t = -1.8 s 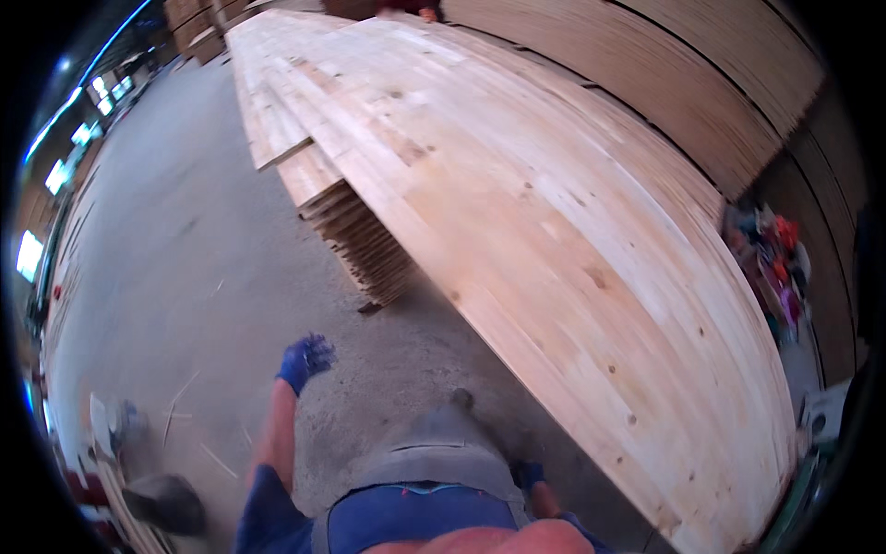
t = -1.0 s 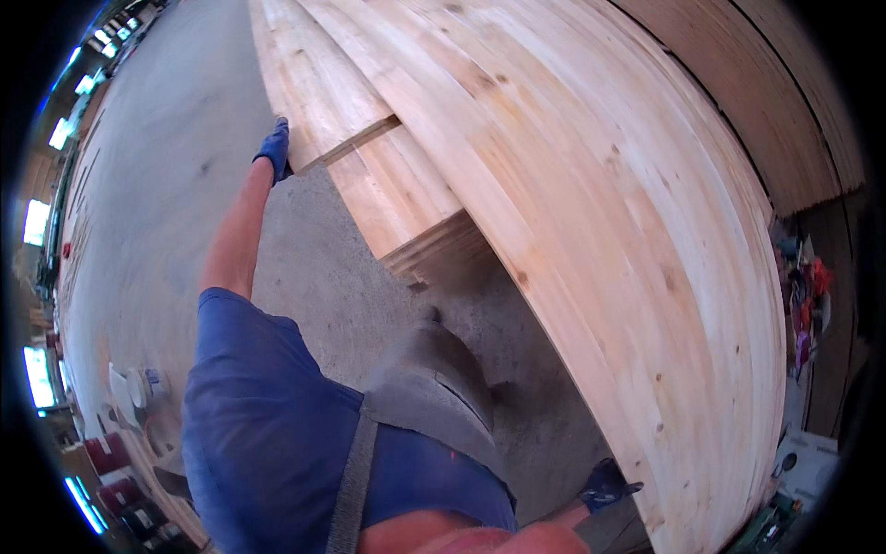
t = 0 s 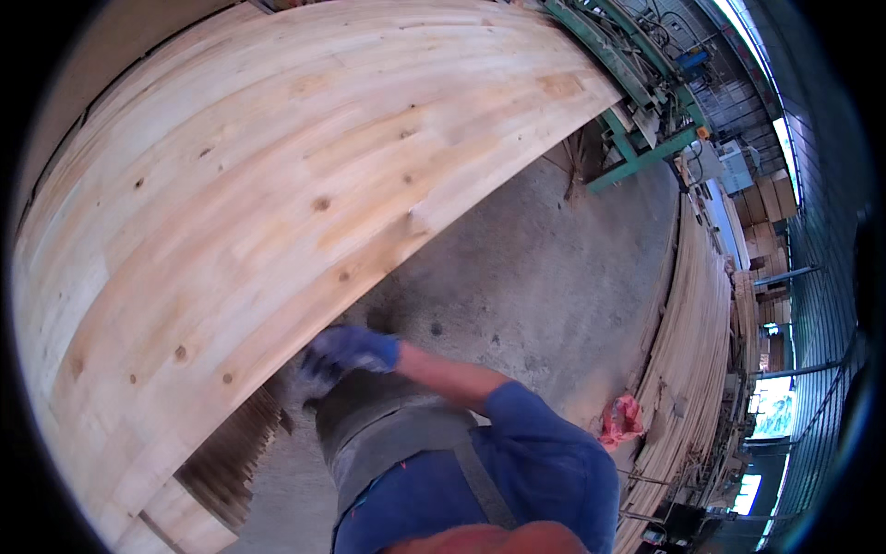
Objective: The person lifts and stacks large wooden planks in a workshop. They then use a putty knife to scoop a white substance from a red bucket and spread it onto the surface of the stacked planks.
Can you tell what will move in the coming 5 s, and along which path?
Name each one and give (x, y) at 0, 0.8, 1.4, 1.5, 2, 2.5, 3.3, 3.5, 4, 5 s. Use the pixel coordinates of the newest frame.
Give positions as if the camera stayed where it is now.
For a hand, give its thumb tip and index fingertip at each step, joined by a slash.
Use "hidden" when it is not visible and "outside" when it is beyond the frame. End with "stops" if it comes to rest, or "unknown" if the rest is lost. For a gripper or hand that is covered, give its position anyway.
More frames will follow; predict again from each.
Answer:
large glued wooden panel: (277, 180) (294, 155) (454, 96) (460, 93) (482, 86) (491, 91) (530, 77) (531, 79) (544, 76) (512, 77)
left hand: (241, 419)/(237, 408) (354, 351)/(351, 331) (485, 188)/(480, 192) (480, 170)/(485, 172) (463, 165)/(463, 167) (481, 169)/(474, 169) (525, 128)/(517, 128) (542, 123)/(541, 125) (530, 135)/(516, 134) (555, 107)/(550, 107)
right hand: (320, 340)/(306, 356) (436, 186)/(421, 182) (565, 137)/(549, 141) (567, 128)/(554, 132) (557, 125)/(551, 132) (543, 138)/(534, 141) (576, 109)/(570, 112) (571, 111)/(563, 114) (593, 109)/(584, 112) (580, 98)/(570, 107)

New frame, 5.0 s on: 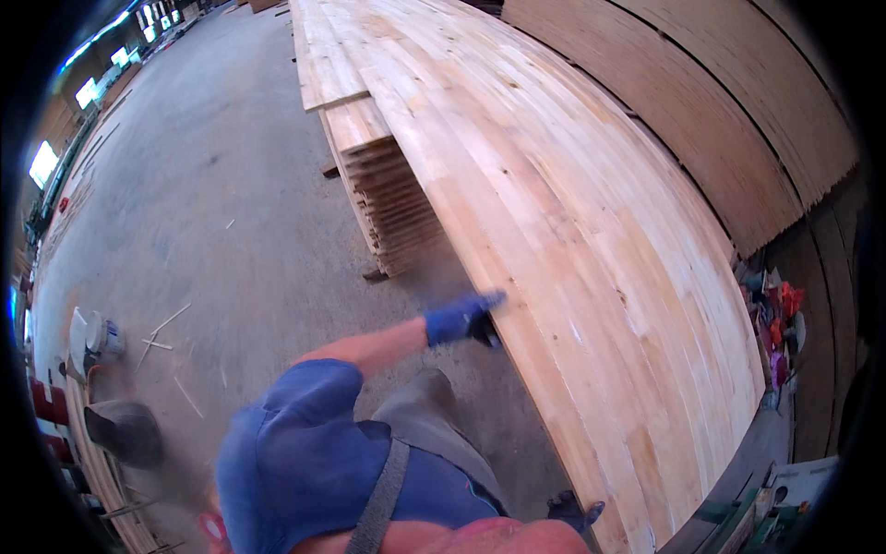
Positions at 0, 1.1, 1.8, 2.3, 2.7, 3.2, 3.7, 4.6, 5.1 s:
large glued wooden panel: (540, 194) (358, 77) (369, 99) (381, 150) (392, 148) (359, 102) (327, 102) (362, 131) (376, 124)
left hand: (502, 293)/(514, 312) (307, 122)/(314, 135) (319, 119)/(325, 130) (314, 150)/(310, 169) (322, 144)/(335, 158) (342, 157)/(354, 165) (324, 148)/(337, 157) (304, 148)/(319, 155) (314, 134)/(327, 142)
right hand: (606, 507)/(580, 487) (309, 181)/(300, 188) (322, 157)/(309, 164) (320, 184)/(310, 191) (327, 255)/(327, 255) (375, 272)/(384, 262) (375, 248)/(386, 246) (343, 234)/(348, 231) (338, 220)/(344, 218)

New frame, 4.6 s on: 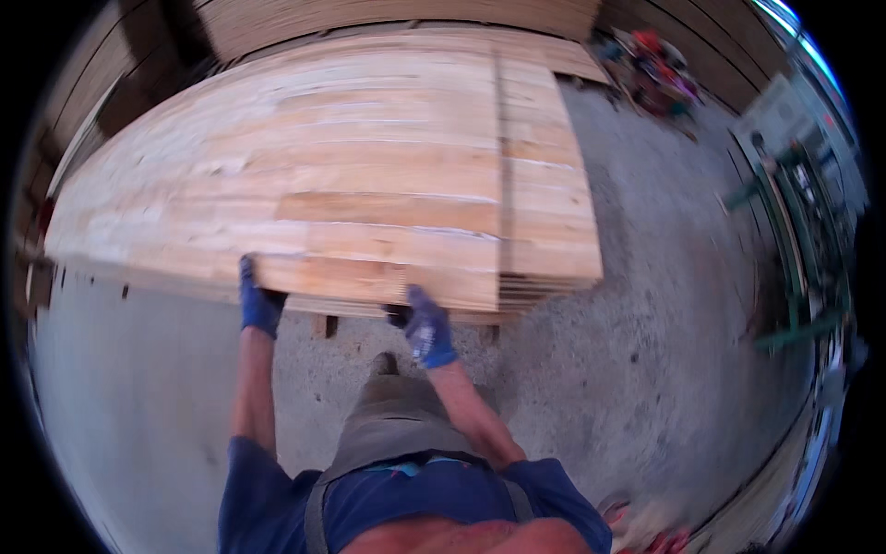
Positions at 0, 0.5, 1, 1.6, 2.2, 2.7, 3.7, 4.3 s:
large glued wooden panel: (305, 173) (312, 149) (313, 160) (328, 148) (325, 144) (331, 161) (319, 158) (326, 156)
left hand: (244, 260)/(264, 251) (242, 232)/(262, 228) (241, 239)/(260, 237) (237, 222)/(262, 225) (234, 221)/(256, 222) (256, 235)/(281, 255) (259, 235)/(275, 240) (308, 252)/(316, 260)
right hand: (413, 290)/(405, 284) (408, 280)/(401, 274) (416, 300)/(410, 294) (411, 290)/(403, 285) (399, 270)/(394, 267) (382, 266)/(375, 275) (388, 252)/(382, 259) (461, 312)/(447, 302)

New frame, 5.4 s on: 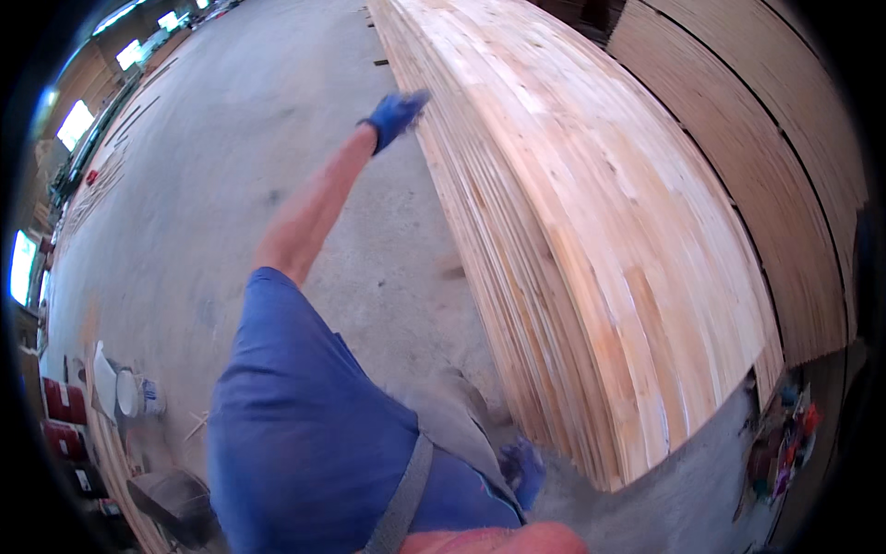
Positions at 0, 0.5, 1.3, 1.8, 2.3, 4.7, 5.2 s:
left hand: (423, 128)/(432, 116) (295, 267)/(279, 260) (413, 374)/(397, 383) (421, 352)/(412, 359) (429, 348)/(421, 353) (314, 58)/(319, 60) (319, 67)/(319, 70)
right hand: (526, 443)/(519, 436) (506, 449)/(501, 445) (534, 450)/(529, 448) (536, 423)/(530, 427) (526, 442)/(519, 446) (398, 75)/(401, 77) (381, 30)/(381, 33)

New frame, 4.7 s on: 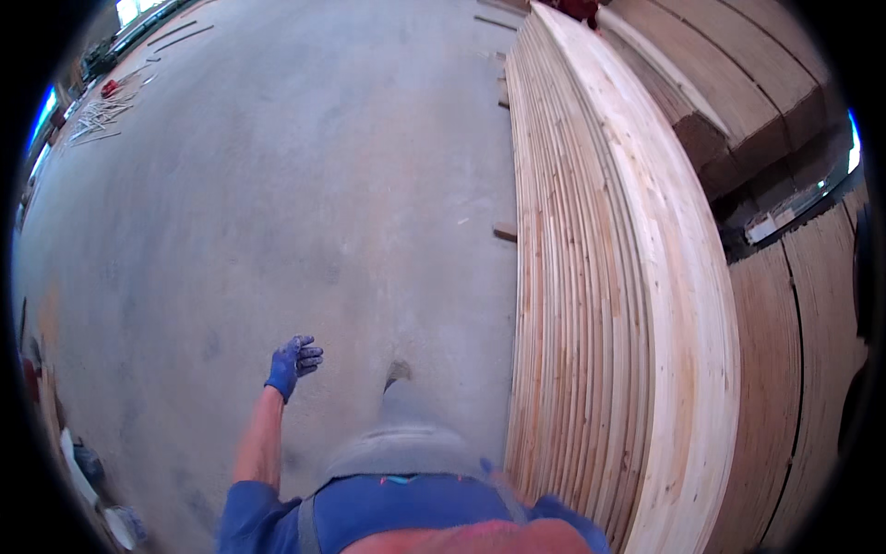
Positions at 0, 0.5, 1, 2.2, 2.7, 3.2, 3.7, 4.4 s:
large glued wooden panel: (678, 263) (678, 263) (678, 263) (678, 263) (557, 16) (557, 17) (552, 18) (562, 29)
left hand: (304, 340)/(316, 340) (320, 272)/(319, 281) (377, 117)/(374, 123) (511, 7)/(512, 10) (533, 13)/(535, 15) stops
right hand: (475, 461)/(477, 458) (475, 233)/(472, 239) (479, 120)/(478, 126) (535, 16)/(541, 16) (540, 20)/(549, 18) (541, 19)/(548, 17) (538, 20)/(546, 17) (513, 17)/(515, 19)

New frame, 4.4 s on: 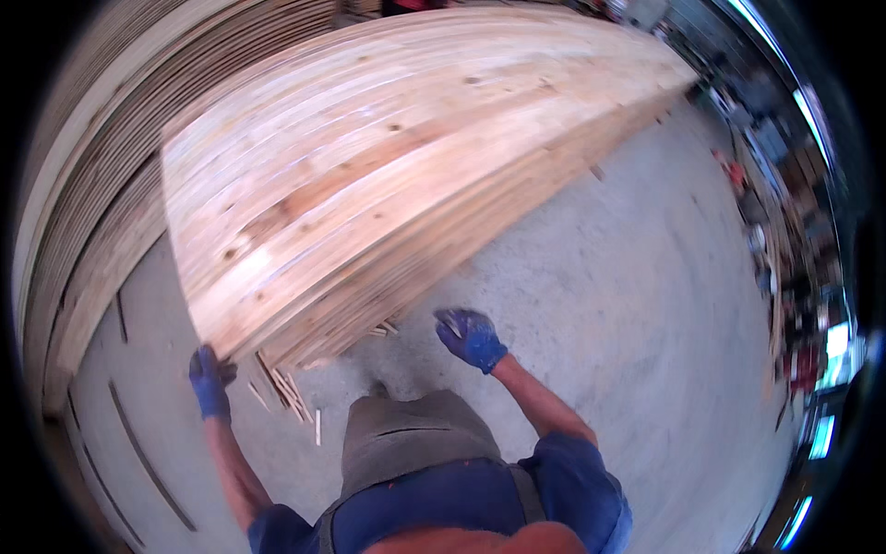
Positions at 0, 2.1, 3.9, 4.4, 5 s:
large glued wooden panel: (401, 138) (411, 51) stops
left hand: (204, 347)/(212, 347) (633, 157)/(632, 164) (676, 118)/(677, 121) (684, 106)/(685, 108) (699, 102)/(699, 105)
right hand: (441, 328)/(440, 317) (678, 228)/(677, 230) (710, 152)/(708, 152) (710, 136)/(709, 137) (714, 138)/(714, 138)

